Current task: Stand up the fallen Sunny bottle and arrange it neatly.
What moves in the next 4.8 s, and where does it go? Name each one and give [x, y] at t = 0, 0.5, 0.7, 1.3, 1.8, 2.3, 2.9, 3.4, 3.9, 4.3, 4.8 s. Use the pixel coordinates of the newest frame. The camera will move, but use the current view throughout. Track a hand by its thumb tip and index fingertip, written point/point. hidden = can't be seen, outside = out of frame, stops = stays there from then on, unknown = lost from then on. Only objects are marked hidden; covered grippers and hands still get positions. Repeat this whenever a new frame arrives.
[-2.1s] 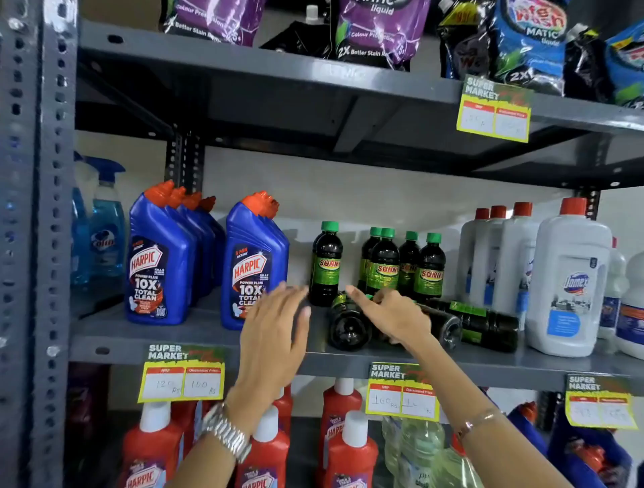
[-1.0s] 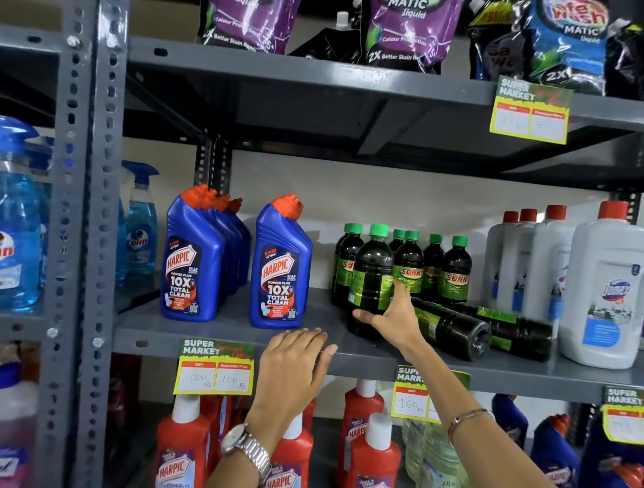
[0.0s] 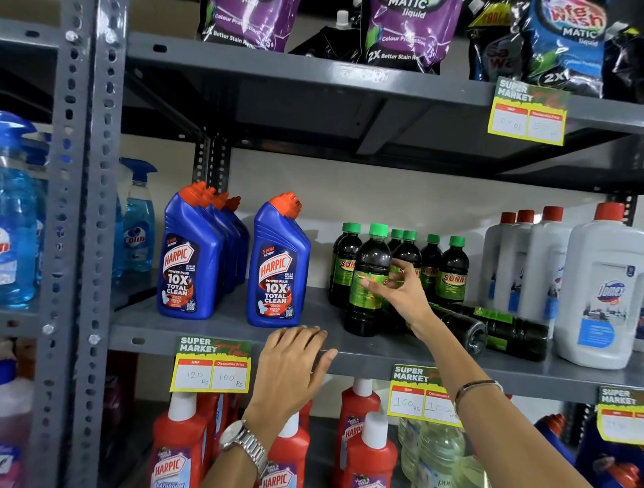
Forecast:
dark Sunny bottle with green cap: [455, 328] [455, 328] [455, 328] [455, 328] [455, 328] [455, 328] [476, 330] [467, 294] [460, 293] [448, 292] [437, 290]
left hand: [331, 349]/[323, 339] [333, 351]/[323, 342] [333, 351]/[323, 342] [333, 351]/[324, 343] [333, 351]/[323, 342] [375, 349]/[364, 329] [409, 358]/[394, 350] stops
right hand: [361, 282]/[387, 260] [371, 277]/[383, 257] [368, 281]/[386, 257] [357, 317]/[371, 291] [354, 324]/[368, 294] [429, 291]/[454, 273] [434, 309]/[440, 317] [419, 314]/[435, 294] [429, 312]/[432, 296] [425, 320]/[431, 299] [422, 327]/[426, 300]

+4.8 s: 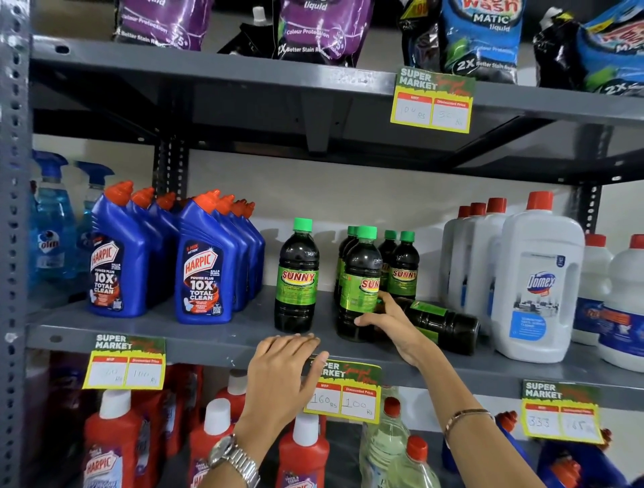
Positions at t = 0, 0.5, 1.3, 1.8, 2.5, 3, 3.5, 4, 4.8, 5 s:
dark Sunny bottle with green cap: [440, 327] [440, 327] [440, 327] [426, 323] [436, 291] [435, 293] [433, 292] stops
left hand: [324, 355]/[318, 348] [326, 355]/[320, 347] [324, 354]/[318, 348] [393, 372]/[385, 354] [397, 369]/[386, 358] [394, 367]/[386, 356] [395, 368]/[387, 356] [395, 368]/[387, 358] [398, 368]/[388, 359] [387, 331]/[377, 321]
right hand: [352, 322]/[365, 296] [350, 326]/[367, 296] [346, 326]/[363, 299] [420, 316]/[440, 295] [428, 292]/[451, 282] [428, 307]/[441, 290] [424, 309]/[446, 287] [429, 308]/[427, 294] [412, 322]/[432, 294] [411, 333]/[427, 300]

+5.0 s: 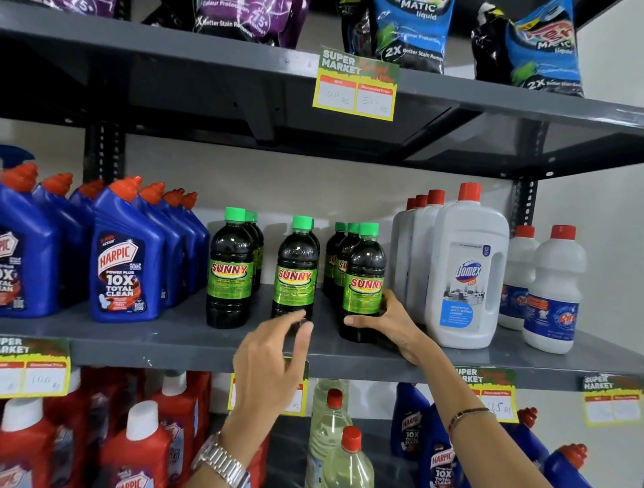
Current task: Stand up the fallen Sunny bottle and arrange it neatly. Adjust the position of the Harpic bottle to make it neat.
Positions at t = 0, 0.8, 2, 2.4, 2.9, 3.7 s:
left hand: [308, 323]/[305, 313] [310, 331]/[295, 295] [245, 318]/[217, 276] [240, 318]/[224, 281] [216, 290]/[181, 258] [59, 290]/outside
right hand: [345, 324]/[365, 292] [348, 333]/[366, 298] [285, 325]/[320, 295] [279, 320]/[309, 293] [289, 313]/[337, 299] [101, 307]/[158, 284]

